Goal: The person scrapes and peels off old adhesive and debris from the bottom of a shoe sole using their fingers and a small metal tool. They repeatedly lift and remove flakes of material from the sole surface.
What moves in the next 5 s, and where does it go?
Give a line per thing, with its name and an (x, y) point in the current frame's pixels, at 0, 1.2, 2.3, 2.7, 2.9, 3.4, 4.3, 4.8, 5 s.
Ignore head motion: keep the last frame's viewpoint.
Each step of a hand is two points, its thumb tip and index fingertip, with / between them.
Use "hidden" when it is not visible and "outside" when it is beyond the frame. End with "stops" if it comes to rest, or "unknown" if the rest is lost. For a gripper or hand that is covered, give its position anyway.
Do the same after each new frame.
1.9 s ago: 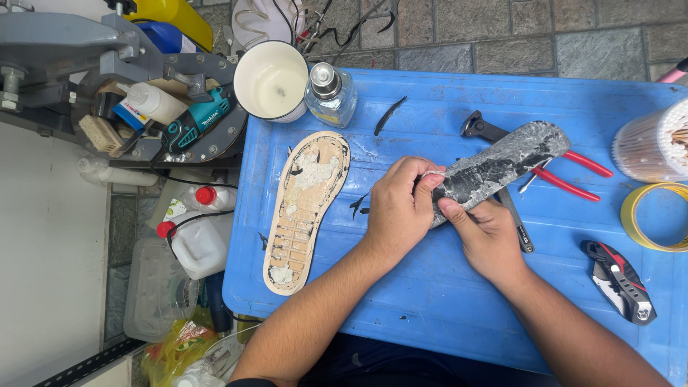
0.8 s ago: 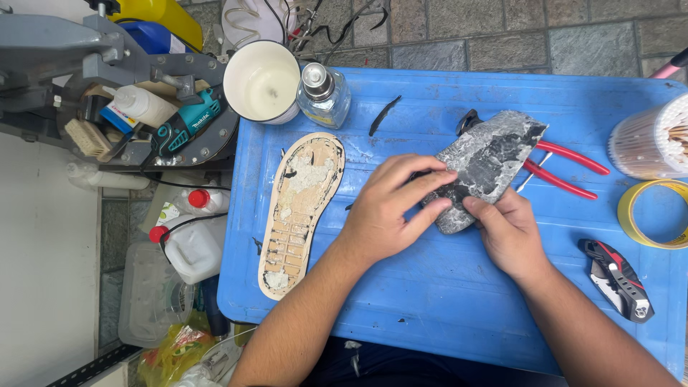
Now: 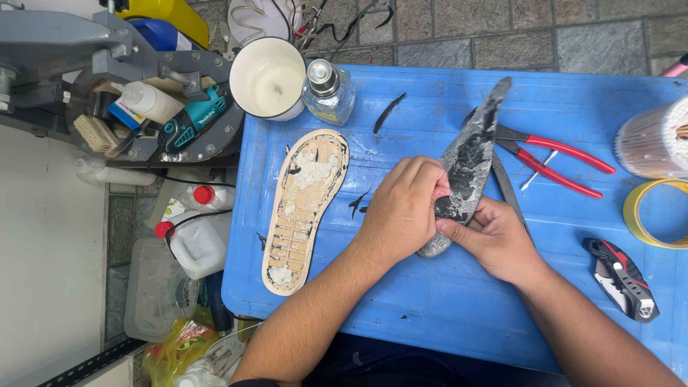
grey and black shoe sole: (467, 170) (447, 193) (447, 219) (429, 210) (428, 209) (424, 206) (428, 228) stops
left hand: (443, 188)/(439, 184) (450, 214)/(450, 206) (426, 173)/(405, 179) (458, 209)/(458, 192) (462, 212)/(466, 196) (457, 208)/(452, 198) (448, 209)/(449, 196) (444, 189)/(439, 183) (436, 178)/(429, 169)
right hand: (444, 226)/(433, 206) (440, 233)/(431, 214) (479, 235)/(472, 222) (477, 213)/(467, 198) (474, 215)/(465, 204) (473, 218)/(463, 208) (467, 214)/(458, 200) (462, 224)/(455, 205) (459, 224)/(453, 199)

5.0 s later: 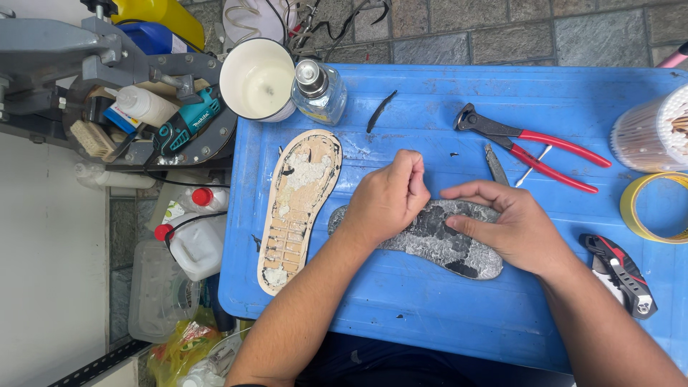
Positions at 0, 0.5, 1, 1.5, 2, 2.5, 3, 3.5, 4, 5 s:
grey and black shoe sole: (419, 233) (415, 227) (414, 229) (410, 226) (407, 223) (410, 226) (409, 227) (407, 222) (408, 224) (414, 221)
left hand: (425, 177)/(418, 169) (437, 208)/(431, 200) (427, 178)/(418, 172) (429, 204)/(423, 194) (423, 202)/(416, 190) (413, 189)/(401, 175) (406, 203)/(408, 182) (403, 201)/(410, 194) (443, 200)/(430, 191) (394, 172)/(382, 171)
right hand: (450, 223)/(443, 198) (453, 217)/(447, 188) (448, 218)/(442, 200) (444, 217)/(443, 193) (442, 218)/(439, 193) (443, 219)/(446, 196) (420, 205)/(426, 190) (444, 178)/(447, 174) (478, 165)/(477, 169) (447, 186)/(445, 175)

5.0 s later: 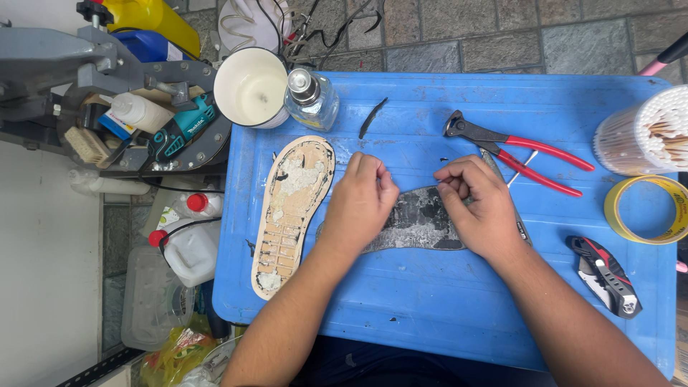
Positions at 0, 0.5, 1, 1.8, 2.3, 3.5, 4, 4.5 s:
left hand: (389, 173)/(377, 173) (401, 210)/(390, 187) (397, 197)/(391, 194) (398, 182)/(397, 177) (397, 184)/(394, 177) (400, 176)/(392, 170) (417, 195)/(417, 191) (417, 203)/(413, 198)
right hand: (441, 187)/(438, 176) (421, 220)/(428, 191) (431, 222)/(444, 198) (402, 193)/(409, 184) (418, 177)/(424, 176) (439, 172)/(438, 165) (447, 169)/(443, 162) (448, 168)/(445, 163)

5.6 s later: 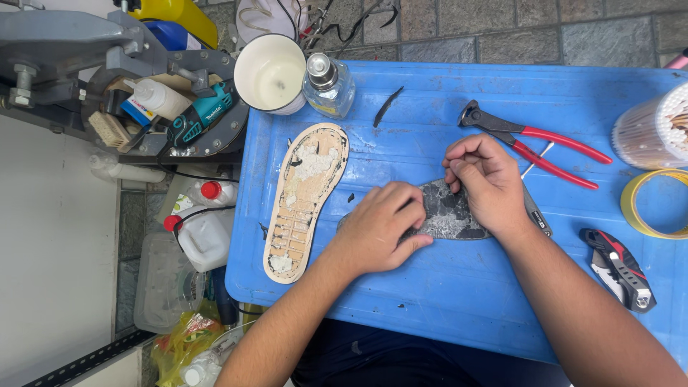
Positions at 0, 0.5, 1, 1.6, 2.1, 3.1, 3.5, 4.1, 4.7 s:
grey and black shoe sole: (428, 215) (430, 210) (402, 205) (430, 200) (435, 199) (429, 201) stops
slim metal craft knife: (532, 207) (532, 207) (504, 177) (493, 193) (496, 196) (462, 200) (461, 196) (464, 202) (464, 192)
left hand: (425, 237)/(418, 221) (432, 242)/(407, 180) (389, 200)/(386, 173) (423, 227)/(418, 196) (434, 218)/(411, 162) (416, 221)/(399, 184) (415, 220)/(400, 184) (417, 220)/(402, 183) (415, 220)/(405, 184)
right hand: (455, 162)/(452, 155) (551, 147)/(548, 140) (496, 180)/(503, 156) (474, 192)/(476, 171) (472, 199)/(474, 177) (433, 218)/(414, 191) (435, 204)/(420, 175) (437, 214)/(419, 188) (445, 187)/(432, 165)

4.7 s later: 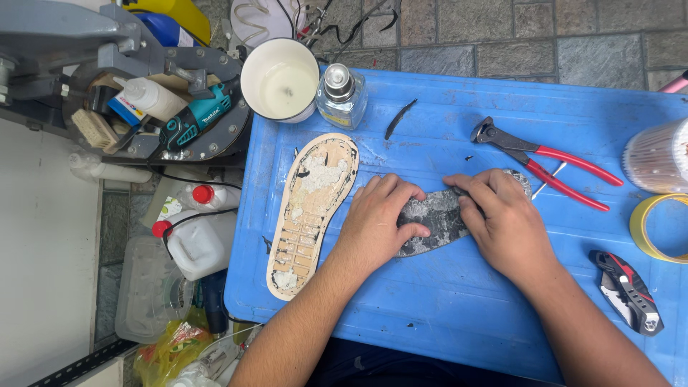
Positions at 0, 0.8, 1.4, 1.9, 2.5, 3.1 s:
grey and black shoe sole: (442, 216) (448, 213) (442, 209) (439, 225) (443, 211) (457, 193)
slim metal craft knife: (488, 213) (543, 214) (556, 214) (556, 235) hidden hidden
left hand: (429, 236)/(421, 199) (441, 209)/(436, 199) (441, 196)/(436, 191) (461, 223)/(448, 212) (457, 206)/(460, 190) (462, 205)/(465, 195)
right hand: (462, 204)/(449, 181) (520, 214)/(544, 179) (531, 191)/(544, 178) (467, 216)/(465, 207) (482, 202)/(468, 203) (473, 222)/(470, 205)

